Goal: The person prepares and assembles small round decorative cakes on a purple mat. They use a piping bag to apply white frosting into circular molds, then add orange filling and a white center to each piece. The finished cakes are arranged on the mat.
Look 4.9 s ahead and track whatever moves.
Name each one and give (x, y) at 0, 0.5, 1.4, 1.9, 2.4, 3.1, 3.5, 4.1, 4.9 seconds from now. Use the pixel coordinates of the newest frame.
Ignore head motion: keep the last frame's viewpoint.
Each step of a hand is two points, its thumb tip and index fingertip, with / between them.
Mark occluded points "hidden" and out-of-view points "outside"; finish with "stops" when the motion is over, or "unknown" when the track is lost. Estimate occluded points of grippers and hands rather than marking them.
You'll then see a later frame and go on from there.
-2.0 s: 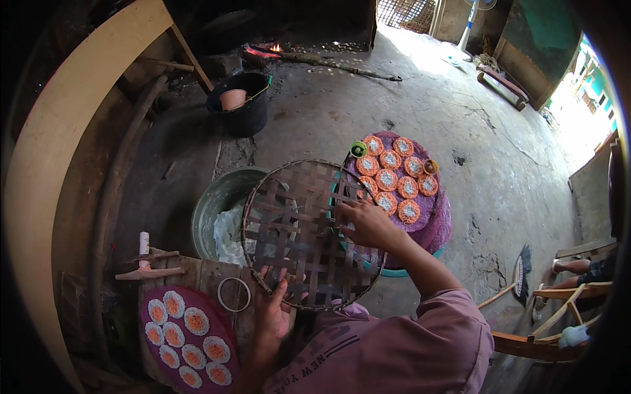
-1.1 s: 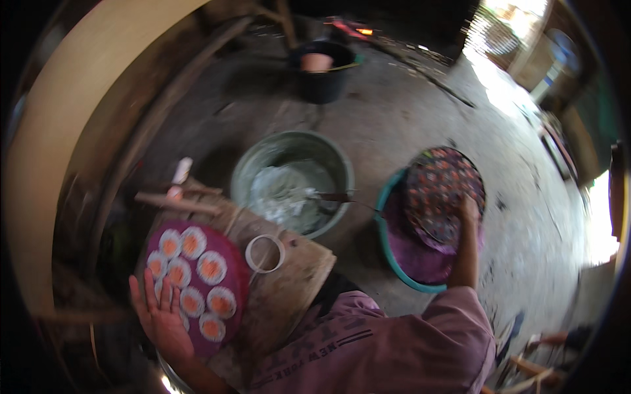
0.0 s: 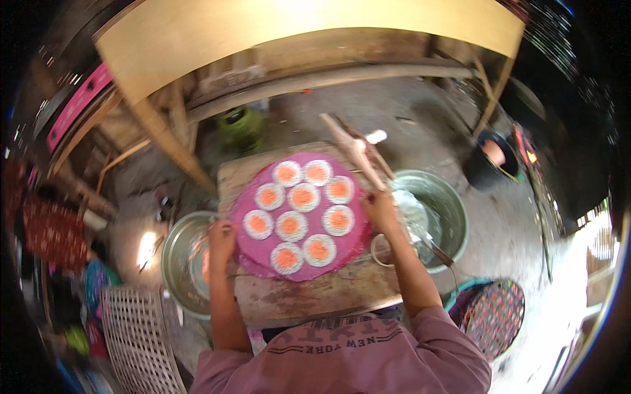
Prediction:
purple mat with ten white, orange-centered cakes: (301, 214) (419, 252) (481, 326) (487, 325) (492, 324) (495, 323) (497, 324) (498, 325) (491, 336)
wire-handled rack with stacked trays of orange cakes: (490, 322) (490, 322) (490, 322) (490, 322) (490, 323) (491, 323) (493, 324) (491, 325) (483, 335)
left hand: (234, 226)/(231, 225) (346, 215)/(339, 207) (466, 273)/(475, 265) (359, 212)/(359, 210) (319, 213)/(324, 210) (316, 207)/(319, 203) stops
right hand: (362, 199)/(366, 201) (477, 249)/(477, 245) (501, 355)/(502, 355) (438, 344)/(437, 339) (459, 352)/(461, 349) (463, 357)/(467, 353) (475, 362)/(478, 358) (475, 366)/(478, 365) (470, 377)/(472, 378)

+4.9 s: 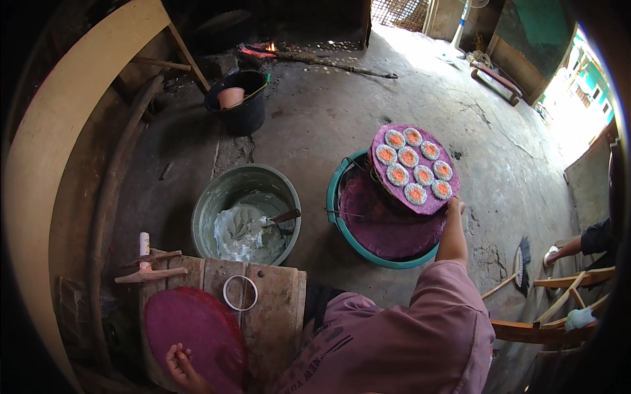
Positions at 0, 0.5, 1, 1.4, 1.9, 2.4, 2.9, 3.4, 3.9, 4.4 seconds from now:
purple mat with ten white, orange-centered cakes: (414, 167) (416, 167) (414, 168) (414, 168) (414, 168) (414, 168) (415, 167) (386, 137) (356, 139) (320, 177)
wire-handled rack with stacked trays of orange cakes: (409, 175) (413, 174) (410, 176) (410, 176) (410, 176) (410, 176) (411, 178) (383, 154) (353, 161) (317, 196)
wooden-handled spatula: (281, 218) (281, 218) (281, 218) (267, 227) (243, 233) (249, 233) stops
left hand: (179, 353)/(176, 345) (182, 354)/(178, 346) (186, 345)/(183, 338) (188, 363)/(184, 356) (182, 367)/(179, 360) (172, 351)/(169, 343) (171, 361)/(169, 354) (332, 266)/(322, 242) (359, 265)/(365, 263) (341, 299)/(339, 288)
right hand: (450, 198)/(452, 195) (454, 194)/(453, 197) (358, 210)/(355, 208) (274, 222)/(278, 222) (244, 233)/(247, 232) (397, 216)/(393, 214) (410, 210)/(411, 201) (408, 195)/(407, 189) (413, 200)/(416, 202) (363, 221)/(363, 221)

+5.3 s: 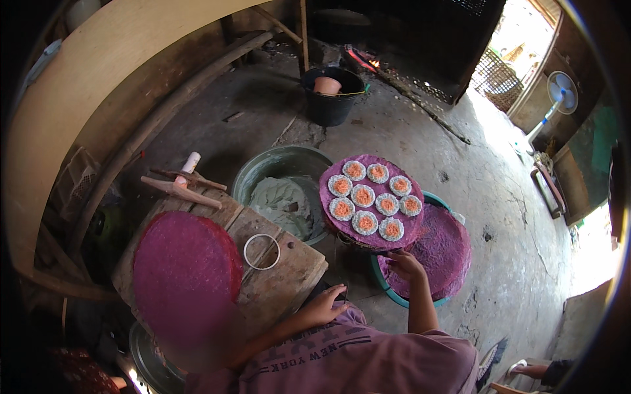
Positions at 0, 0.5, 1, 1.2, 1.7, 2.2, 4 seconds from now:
purple mat with ten white, orange-centered cakes: (373, 201) (358, 199) stops
white ring mold: (261, 251) (261, 251) (261, 251) (255, 253) (239, 259) (182, 326) (182, 326)
dough press barrel with wooden crossbar: hidden hidden hidden outside outside outside (130, 274)
white press plunger with wooden crossbar: hidden hidden hidden hidden outside outside (210, 207)
left hand: (346, 306)/(345, 287) (284, 310)/(292, 304) outside outside outside outside (169, 301)/(159, 277)
right hand: (391, 255)/(389, 253) (314, 228)/(314, 229) (235, 295)/(212, 284) (236, 272)/(213, 257) (240, 241)/(238, 239) (181, 297)/(177, 290) (170, 172)/(159, 155)

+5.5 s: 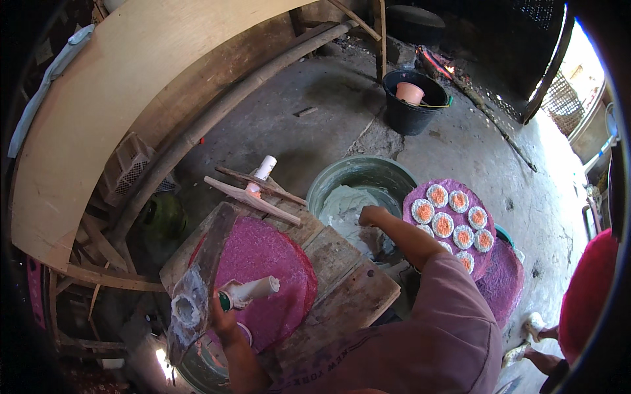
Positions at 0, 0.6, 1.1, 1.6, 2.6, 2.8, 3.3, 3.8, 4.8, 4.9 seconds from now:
wooden-handled spatula: (363, 223) (386, 200) (215, 271) (173, 307) (175, 315) (191, 321) (170, 279) (210, 268) hidden hidden
dough press barrel with wooden crossbar: (192, 300) (173, 279) (188, 304) (160, 310) (166, 316) (179, 312) (143, 278) (155, 273) (156, 296) (169, 315)
white press plunger with wooden crossbar: (246, 292) hidden hidden hidden hidden hidden hidden hidden (263, 295) (266, 275)
left hand: (216, 292)/(213, 288) (189, 266)/(171, 257) (198, 277)/(179, 272) (170, 294)/(152, 295) (176, 303)/(158, 298) (181, 296)/(167, 295) (158, 261)/(140, 258) (173, 245)/(151, 248) (171, 290)/(169, 285) (189, 299)/(180, 291)
right hand: (365, 224)/(367, 222) (414, 204)/(403, 202) (262, 261)/(227, 252) (219, 290)/(174, 284) (210, 301)/(175, 295) (229, 304)/(194, 304) (215, 297)/(189, 277) (251, 281)/(236, 267) (244, 271)/(228, 317) (246, 265)/(231, 299)

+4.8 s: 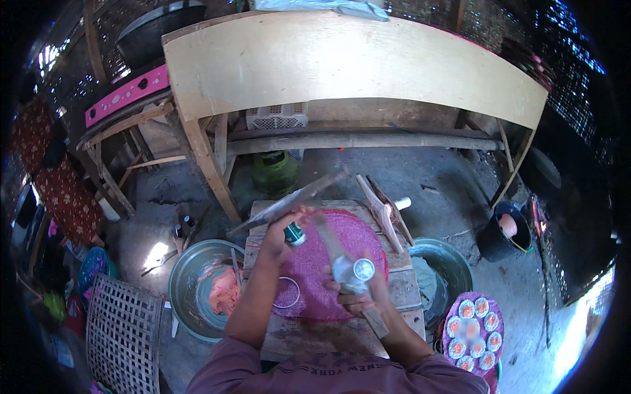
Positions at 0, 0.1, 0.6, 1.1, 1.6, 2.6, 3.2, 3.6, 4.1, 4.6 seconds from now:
white ring mold: (284, 293) (284, 293) (284, 293) (284, 293) (284, 293) (284, 293) (284, 293) (285, 292) (284, 292) (316, 291)
dough press barrel with wooden crossbar: (288, 209) (274, 230) (301, 290) (315, 287) (280, 275) (293, 281) (277, 277) (263, 263) (191, 320) (190, 311)
white press plunger with wooden crossbar: (352, 276) (371, 263) (320, 267) (362, 256) (292, 248) (300, 262) (278, 261) (258, 243) (217, 330) (212, 326)
left hand: (298, 217)/(298, 212) (298, 234)/(295, 224) (319, 315)/(320, 297) (272, 285)/(288, 229) (222, 222)/(241, 214) (232, 243)/(249, 240) (213, 233)/(222, 236) (191, 240)/(198, 242) (141, 279)/(185, 322) (148, 280)/(198, 314)
right hand: (377, 246)/(335, 266) (391, 241)/(351, 256) (327, 297)/(333, 262) (383, 276)/(334, 312) (312, 240)/(314, 284) (320, 261)/(332, 286) (300, 247)/(288, 275) (293, 287)/(280, 282) (294, 309)/(282, 272) (324, 308)/(314, 268)

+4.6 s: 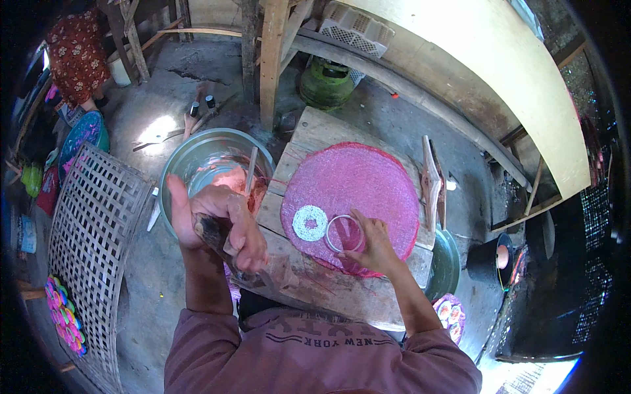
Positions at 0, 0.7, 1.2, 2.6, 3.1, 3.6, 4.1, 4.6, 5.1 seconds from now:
white ring mold: (344, 234) (346, 238) (342, 241) (342, 241) (343, 239) (341, 240) (342, 240) (344, 240) (375, 249)
dough press barrel with wooden crossbar: (219, 239) (304, 232) (348, 226) (349, 225) (336, 203) (284, 260) (287, 259) (288, 256) (312, 256)
white press plunger with wooden crossbar: (251, 271) (335, 237) (360, 211) (359, 213) (348, 195) (315, 290) (317, 289) (317, 286) (336, 273)
left hand: (158, 172)/(233, 247) (242, 99)/(277, 160) (296, 144)/(316, 161) (299, 136)/(309, 156) (261, 115)/(272, 139) (255, 174)/(279, 268) (267, 187)/(286, 269) (264, 181)/(284, 261) (262, 139)/(302, 222)
right hand: (344, 255)/(355, 209) (363, 254)/(358, 226) (391, 221)/(374, 244) (403, 212)/(360, 234) (360, 238)/(355, 217) (361, 243)/(350, 223) (356, 248)/(352, 224) (339, 259)/(352, 218) (368, 268)/(381, 229)

